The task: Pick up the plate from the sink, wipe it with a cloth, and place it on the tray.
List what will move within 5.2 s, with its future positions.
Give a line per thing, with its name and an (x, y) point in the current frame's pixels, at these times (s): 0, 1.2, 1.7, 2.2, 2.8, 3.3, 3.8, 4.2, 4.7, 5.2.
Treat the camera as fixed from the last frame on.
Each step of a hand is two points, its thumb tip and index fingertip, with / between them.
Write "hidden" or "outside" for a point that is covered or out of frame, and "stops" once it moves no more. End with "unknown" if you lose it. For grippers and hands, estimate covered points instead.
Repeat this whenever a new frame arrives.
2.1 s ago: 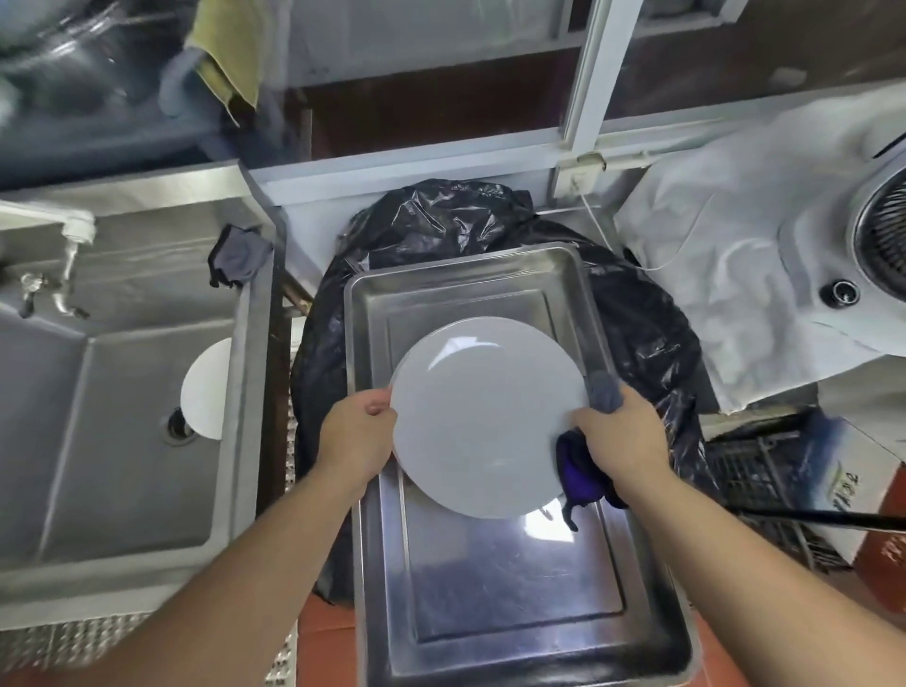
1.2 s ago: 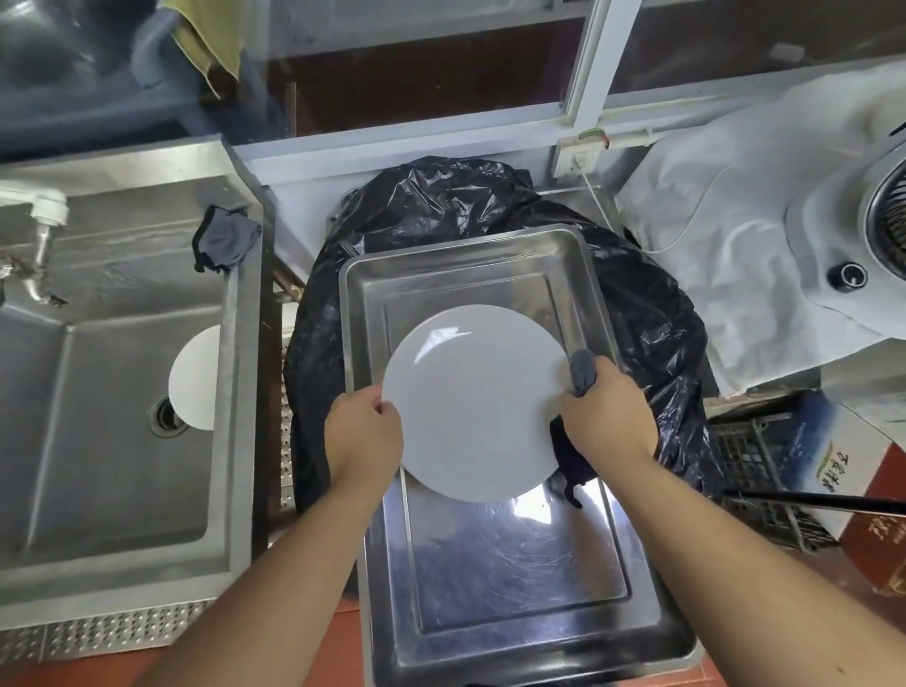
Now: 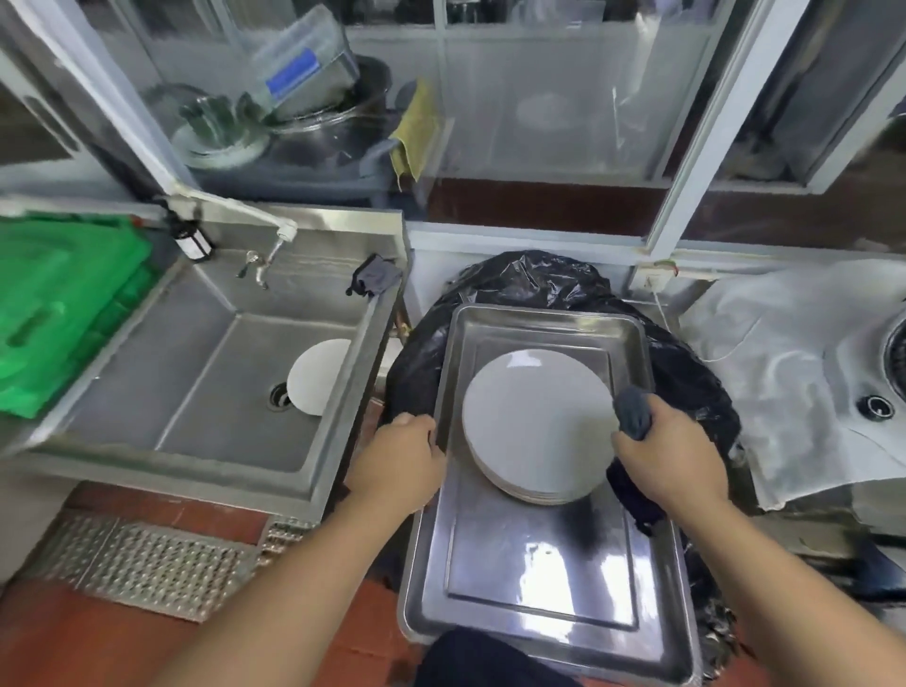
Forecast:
white round plate: (319, 377) (319, 377) (319, 377) (319, 377) (319, 377) (319, 377) (319, 377) (319, 377) (322, 367) (293, 359)
gray and purple cloth: (633, 450) outside outside (22, 411) (150, 402) (231, 377) (280, 421) (298, 430) (307, 423) (298, 417)
left hand: (431, 441)/(431, 423) outside outside outside (73, 385)/(94, 379) (171, 379)/(186, 376) (236, 390)/(245, 393) (276, 395)/(277, 399) (298, 391)/(303, 384) (274, 383)/(286, 372)
right hand: (621, 434)/(633, 429) outside outside (10, 410)/(24, 394) (155, 397)/(152, 386) (237, 377)/(231, 368) (278, 411)/(294, 406) (293, 425)/(311, 419) (303, 418)/(320, 412) (293, 409)/(313, 403)

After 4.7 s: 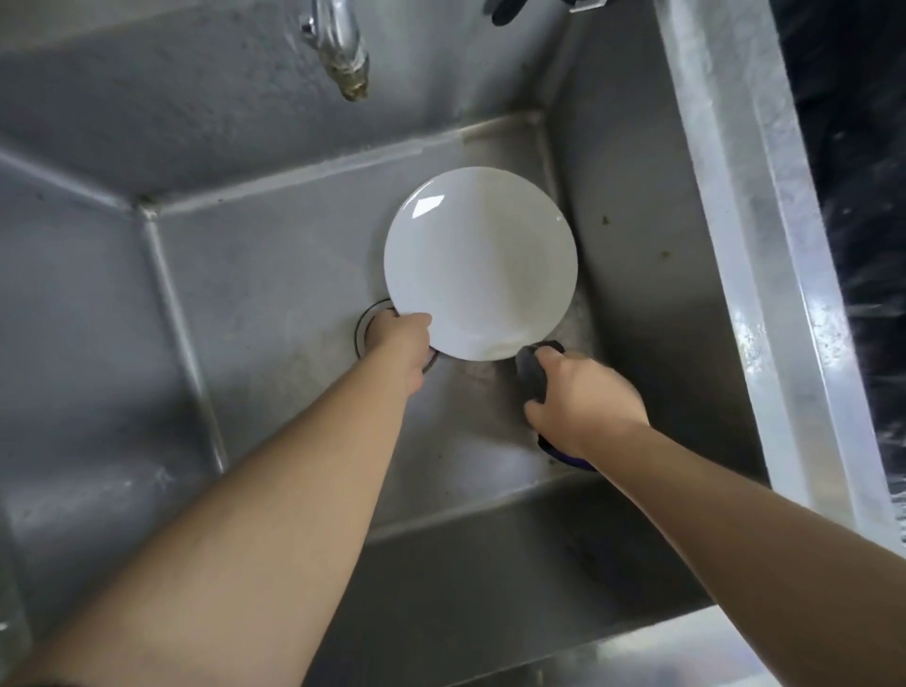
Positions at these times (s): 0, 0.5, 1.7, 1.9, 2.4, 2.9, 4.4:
white round plate: (481, 263) (457, 287) hidden hidden hidden hidden hidden
gray and purple cloth: (541, 395) (561, 410) hidden hidden hidden hidden hidden
left hand: (429, 326)/(430, 308) (417, 351)/(415, 312) unknown

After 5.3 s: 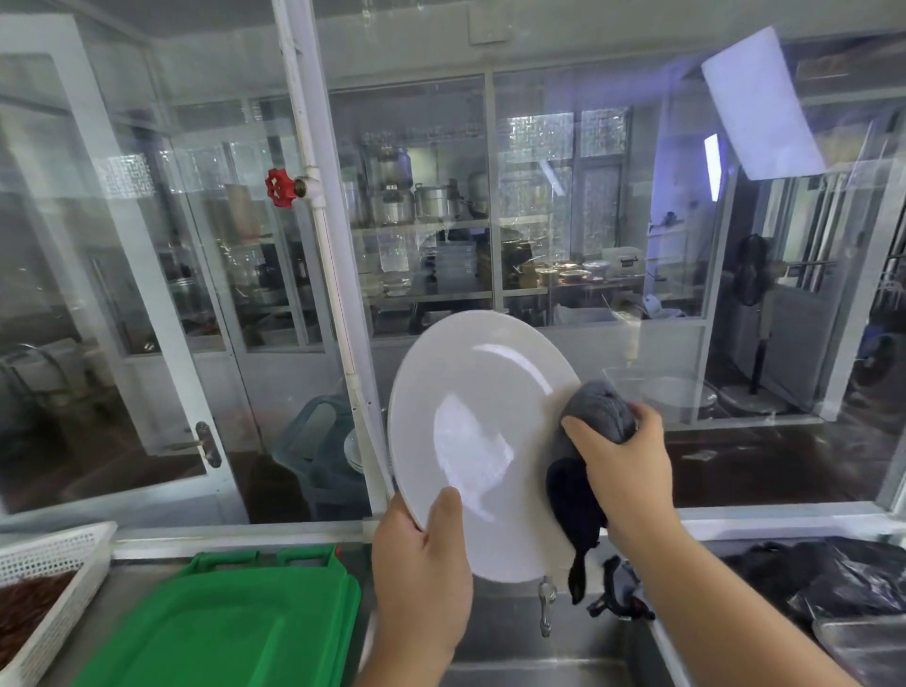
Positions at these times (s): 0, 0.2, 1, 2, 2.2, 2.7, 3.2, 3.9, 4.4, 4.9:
white round plate: (490, 446) (476, 431) (491, 472) (532, 475) (488, 442) (489, 438) (459, 428) (476, 438) (484, 504) (514, 523)
gray and purple cloth: (585, 460) (579, 507) (595, 486) (478, 375) (537, 382) (475, 499) (562, 428) (572, 489) (597, 499) (616, 493)
left hand: (447, 489)/(455, 483) (443, 487)/(441, 465) (423, 449)/(437, 450) (461, 497)/(479, 473) (439, 483)/(449, 444) (428, 483)/(449, 457) (418, 473)/(423, 445) (463, 496)/(454, 459) (411, 437)/(426, 419) (433, 487)/(455, 495)
right hand: (567, 416)/(614, 402) (566, 451)/(558, 464) (581, 438)/(597, 427) (480, 388)/(478, 346) (531, 389)/(538, 359) (464, 501)/(466, 465) (539, 415)/(580, 376) (554, 462)/(575, 443) (571, 478)/(586, 445) (584, 461)/(608, 408)

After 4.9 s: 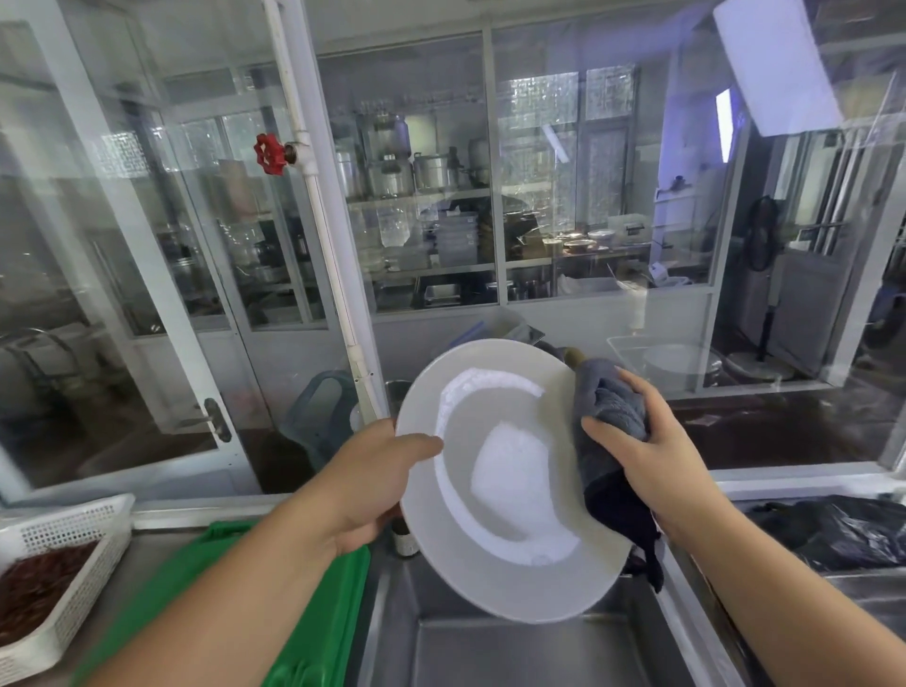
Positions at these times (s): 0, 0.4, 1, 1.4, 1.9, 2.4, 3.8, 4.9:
white round plate: (511, 480) (543, 477) (459, 389) (497, 422) (466, 421) (469, 447) (522, 453) (479, 478)
gray and purple cloth: (613, 450) (495, 437) (540, 417) (478, 428) (552, 426) (582, 488) (604, 529) (647, 503)
left hand: (431, 448)/(453, 455) (466, 465)/(490, 458) (418, 420)/(432, 398) (444, 442)/(459, 430) (423, 446)/(436, 427) (420, 460)/(439, 458) (454, 470)/(443, 401) (434, 477)/(443, 454)
right hand: (581, 420)/(606, 368) (493, 453)/(491, 394) (538, 399)/(545, 384) (473, 424)/(481, 385) (536, 400)/(568, 372) (578, 443)/(580, 438) (593, 440)/(565, 439) (674, 454)/(629, 466)

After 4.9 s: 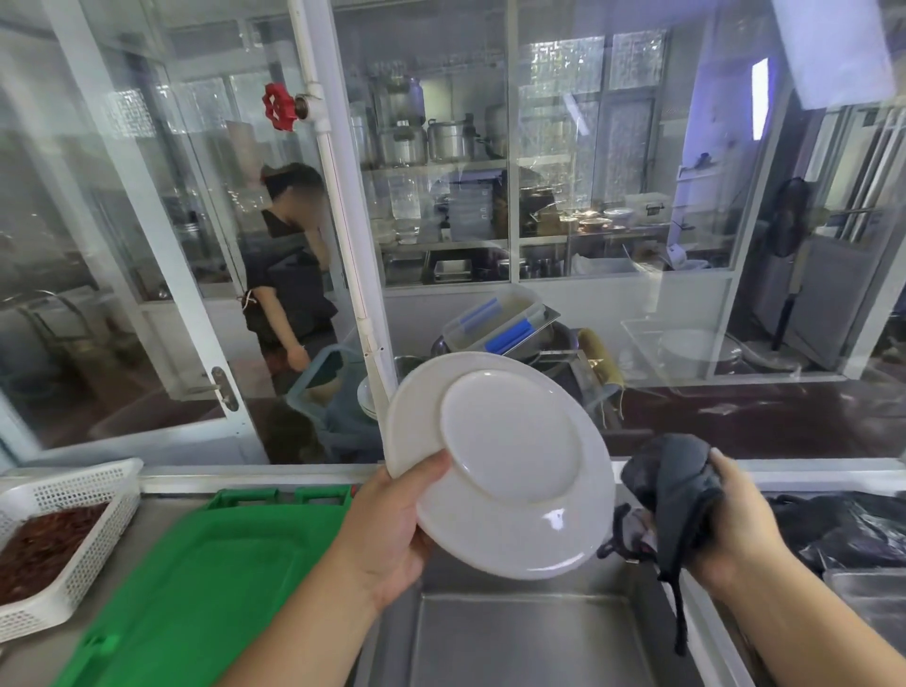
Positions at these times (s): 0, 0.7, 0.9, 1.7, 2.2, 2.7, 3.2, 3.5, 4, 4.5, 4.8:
white round plate: (500, 465) (505, 481) (501, 462) (496, 432) (488, 419) (470, 384) (483, 385) (489, 397) (489, 391) (477, 360) (471, 374)
gray and purple cloth: (672, 496) (443, 418) (437, 379) (417, 342) (565, 379) (550, 478) (596, 446) (626, 411) (576, 429) (515, 384) (547, 383)
left hand: (452, 461)/(461, 438) (487, 477)/(501, 456) (477, 468)/(488, 439) (473, 433)/(483, 406) (478, 437)/(472, 395) (473, 428)/(469, 387) (442, 414)/(446, 374) (411, 390)/(432, 370) (442, 395)/(452, 365) (425, 377)/(434, 341) (426, 384)/(430, 350)
right hand: (705, 446)/(654, 456) (445, 450)/(424, 396) (443, 397)/(425, 349) (415, 358)/(400, 309) (558, 310)/(546, 317) (556, 417)/(521, 426) (594, 393)/(584, 382) (612, 364)/(611, 353) (579, 400)/(601, 348) (514, 374)/(528, 312) (542, 380)/(547, 334)

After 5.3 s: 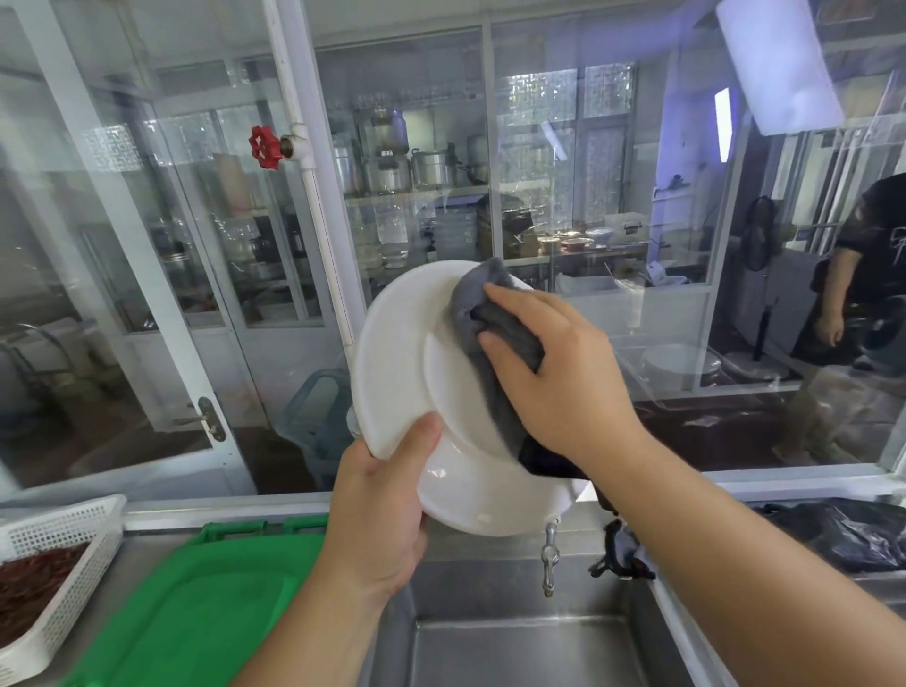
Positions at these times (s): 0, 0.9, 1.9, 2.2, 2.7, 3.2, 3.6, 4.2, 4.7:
white round plate: (471, 398) (494, 429) (456, 400) (481, 434) (507, 451) (513, 424) (492, 444) (553, 470) (575, 464)
gray and purple cloth: (498, 347) (458, 339) (558, 493) (602, 479) (649, 435) (575, 524) (628, 559) (618, 532) (654, 565)
left hand: (447, 415)/(444, 386) (447, 443)/(459, 414) (438, 449)/(426, 405) (425, 443)/(436, 418) (428, 421)/(449, 408) (484, 439)/(493, 421) (466, 450)/(479, 440) (524, 554)/(538, 513) (597, 581)/(591, 507)
right hand: (491, 339)/(493, 289) (448, 339)/(444, 287) (554, 432)/(531, 431) (593, 425)/(590, 408) (634, 382)/(636, 374) (598, 464)/(583, 464) (603, 497)/(584, 517) (647, 414)/(573, 456) (674, 458)/(617, 462)

